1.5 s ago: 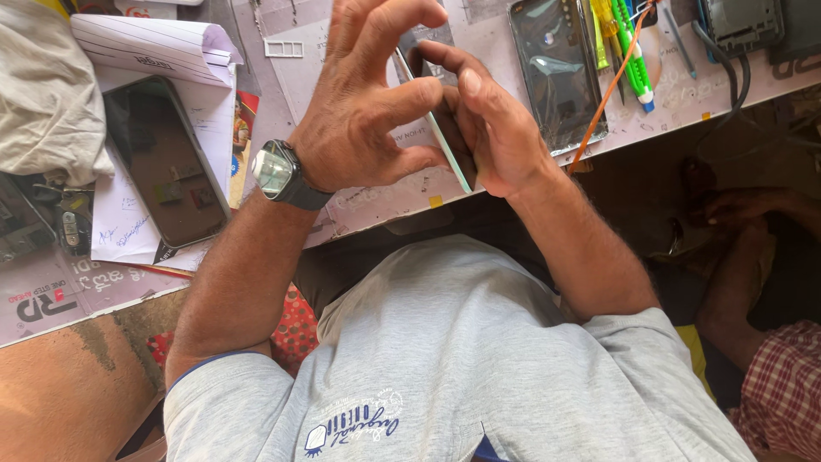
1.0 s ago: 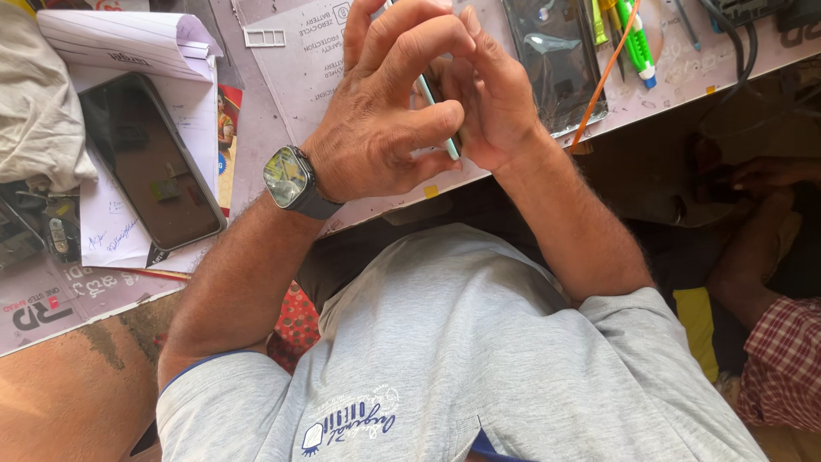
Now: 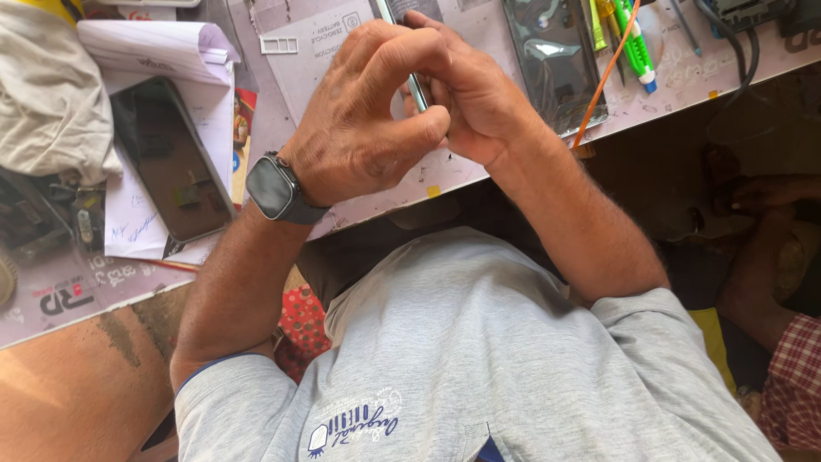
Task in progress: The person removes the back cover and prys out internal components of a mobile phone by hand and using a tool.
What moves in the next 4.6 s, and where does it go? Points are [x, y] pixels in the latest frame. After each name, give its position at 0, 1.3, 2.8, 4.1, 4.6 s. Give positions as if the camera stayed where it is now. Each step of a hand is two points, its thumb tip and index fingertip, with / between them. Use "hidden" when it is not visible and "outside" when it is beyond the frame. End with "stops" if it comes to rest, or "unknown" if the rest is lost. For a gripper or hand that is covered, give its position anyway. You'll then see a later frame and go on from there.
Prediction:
Oppo smartphone body: [417, 85] [408, 95] [409, 98] [390, 90] [389, 84]
white-green phone back cover: [413, 85] [387, 91] [398, 98] [376, 92] [367, 94]
left hand: [430, 141]/[413, 132] [406, 152]/[411, 164] [416, 159]/[434, 169] [382, 106]/outside [336, 85]/outside
right hand: [426, 36]/[400, 17] [404, 81]/[388, 56] [416, 65]/[396, 61] [396, 154]/[399, 29] [387, 153]/[409, 22]

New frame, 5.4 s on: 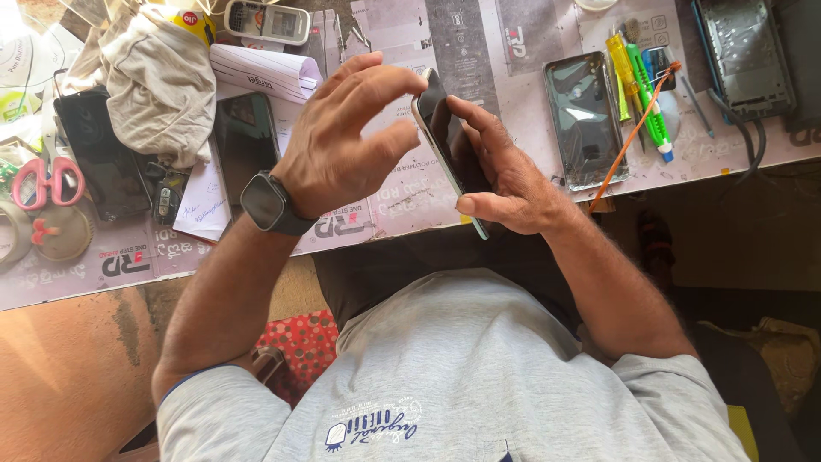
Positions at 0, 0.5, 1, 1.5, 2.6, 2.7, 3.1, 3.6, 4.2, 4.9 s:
Oppo smartphone body: [453, 151] [451, 161] [446, 156] [442, 153] [448, 182] [450, 183] [453, 193] [451, 197] [453, 202] [448, 198]
white-green phone back cover: [443, 157] [442, 168] [436, 166] [436, 162] [443, 188] [446, 188] [444, 205] [439, 216] [442, 212] [439, 203]
left hand: [414, 141]/[407, 131] [410, 154]/[420, 161] [402, 148]/[405, 150] [400, 132]/[401, 133] [429, 162]/[399, 144] [429, 161]/[390, 145] [419, 170]/[404, 160] [424, 191]/[404, 180] [426, 209]/[400, 176] [429, 206]/[394, 166]
right hand: [460, 207]/[455, 99] [460, 212]/[451, 111] [456, 209]/[441, 107] [457, 199]/[432, 107] [478, 220]/[425, 141] [487, 226]/[426, 143] [481, 242]/[431, 150] [481, 245]/[430, 151] stops

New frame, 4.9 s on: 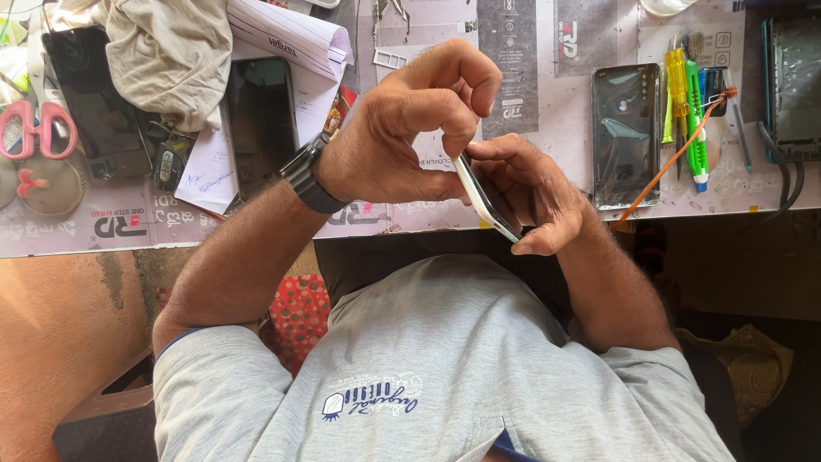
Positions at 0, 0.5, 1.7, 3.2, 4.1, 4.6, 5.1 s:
Oppo smartphone body: [493, 198] [497, 187] [537, 135] [510, 128] [487, 109] [499, 109] [503, 133]
white-green phone back cover: [482, 201] [489, 189] [522, 134] [504, 127] [477, 108] [489, 108] [496, 132]
left hand: [477, 205]/[451, 160] [482, 196]/[454, 138] [520, 107]/[498, 87] [508, 133]/[503, 41] [476, 83]/[458, 4] [494, 154]/[489, 43] [502, 158]/[519, 67]
right hand: [518, 251]/[475, 149] [527, 243]/[473, 147] [558, 195]/[487, 101] [515, 166]/[499, 78] [493, 157]/[490, 69] [525, 141]/[502, 70] [538, 174]/[487, 71]

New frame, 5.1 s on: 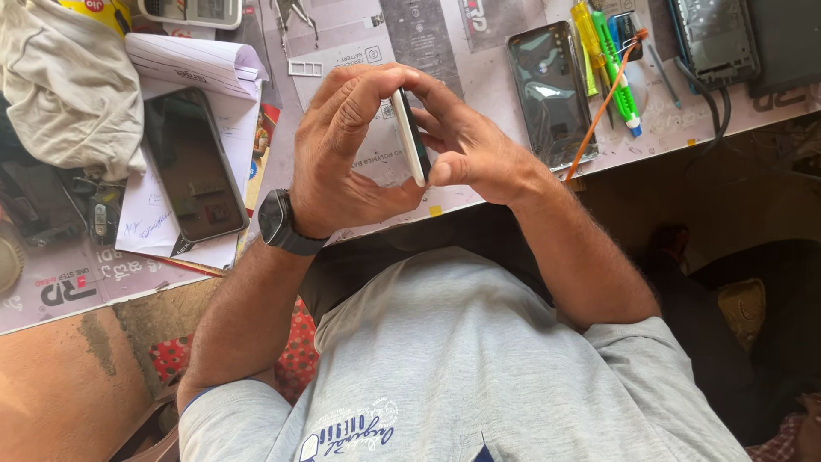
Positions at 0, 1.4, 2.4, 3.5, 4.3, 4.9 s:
Oppo smartphone body: [414, 136] [415, 154] [427, 158] [433, 136] [434, 114] [461, 102]
white-green phone back cover: [407, 136] [404, 151] [412, 152] [409, 141] [399, 100] [385, 61]
left hand: [424, 160]/[399, 70] [437, 236]/[450, 239] [439, 233]/[457, 236] [392, 118]/[404, 113] [379, 87]/[402, 90] [357, 38]/[376, 45]
right hand: [452, 175]/[394, 70] [438, 180]/[413, 144] [448, 207]/[412, 150] [442, 198]/[430, 94] [446, 178]/[429, 80] [476, 156]/[448, 77]

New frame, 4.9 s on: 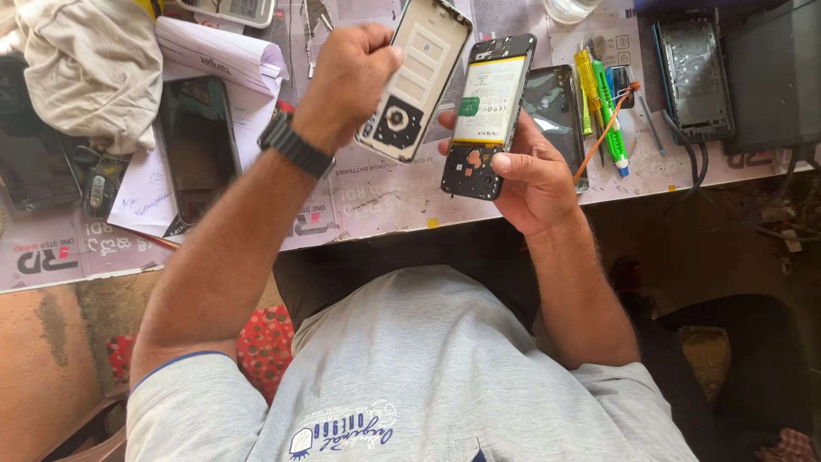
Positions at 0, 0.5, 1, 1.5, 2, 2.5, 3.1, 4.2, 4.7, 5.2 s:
Oppo smartphone body: [489, 115] [500, 117] [507, 110] [447, 117] [412, 126] [411, 141] [399, 153] [390, 166] stops
white-green phone back cover: [416, 77] [419, 53] [414, 58] [407, 64] stops
black screen in plastic wrap: [555, 118] [555, 118] [555, 118] [555, 118] [555, 118] [574, 140] [564, 130] [481, 119] [466, 116] [476, 124]
left hand: [397, 51]/[413, 60] [441, 46]/[433, 47] [425, 57]/[419, 62] [389, 131]/[401, 111] [373, 104]/[377, 89] [408, 108]/[408, 98] [386, 120]/[380, 86] [450, 89]/[458, 90] [462, 102]/[460, 98] [466, 99]/[459, 105]
right hand: [500, 162]/[477, 94] [548, 112]/[479, 92] [555, 107]/[493, 84] [518, 104]/[498, 95] [492, 160]/[499, 154] [596, 149]/[602, 140] [549, 175]/[595, 136] [516, 157]/[524, 122] [511, 139]/[515, 133] [517, 143]/[521, 123]

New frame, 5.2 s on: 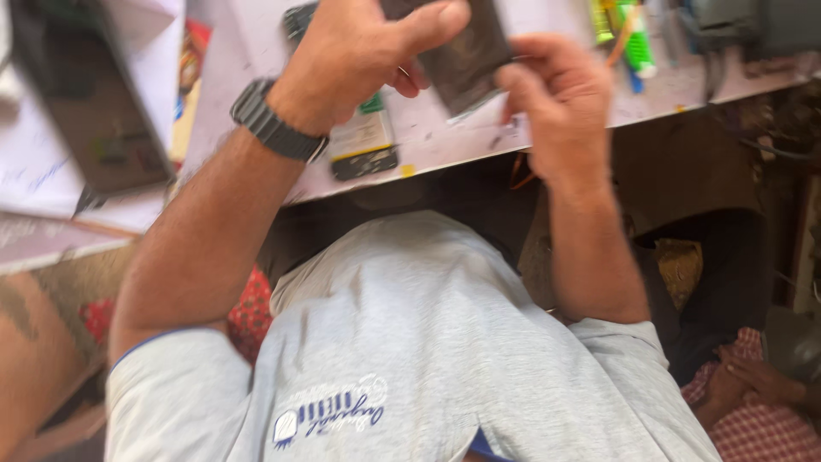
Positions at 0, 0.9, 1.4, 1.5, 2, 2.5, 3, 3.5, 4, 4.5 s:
Oppo smartphone body: [353, 115] [336, 97] [330, 80] [330, 85] [345, 85] [349, 53] [308, 73] [287, 74] [308, 98] [294, 103]
black screen in plastic wrap: [459, 49] [441, 57] stops
left hand: [447, 14]/[436, 23] [325, 93]/[291, 61] [304, 131]/[278, 90] [306, 122]/[280, 81] [306, 55]/[301, 17] outside [308, 37]/[336, 23] [289, 46]/[281, 25] [308, 67]/[260, 53] outside
right hand: [507, 73]/[511, 47] [358, 129]/[377, 50] [361, 159]/[364, 67] [365, 157]/[367, 53] [437, 107]/[372, 94] [440, 53]/[362, 72] [355, 140]/[355, 75] outside unknown

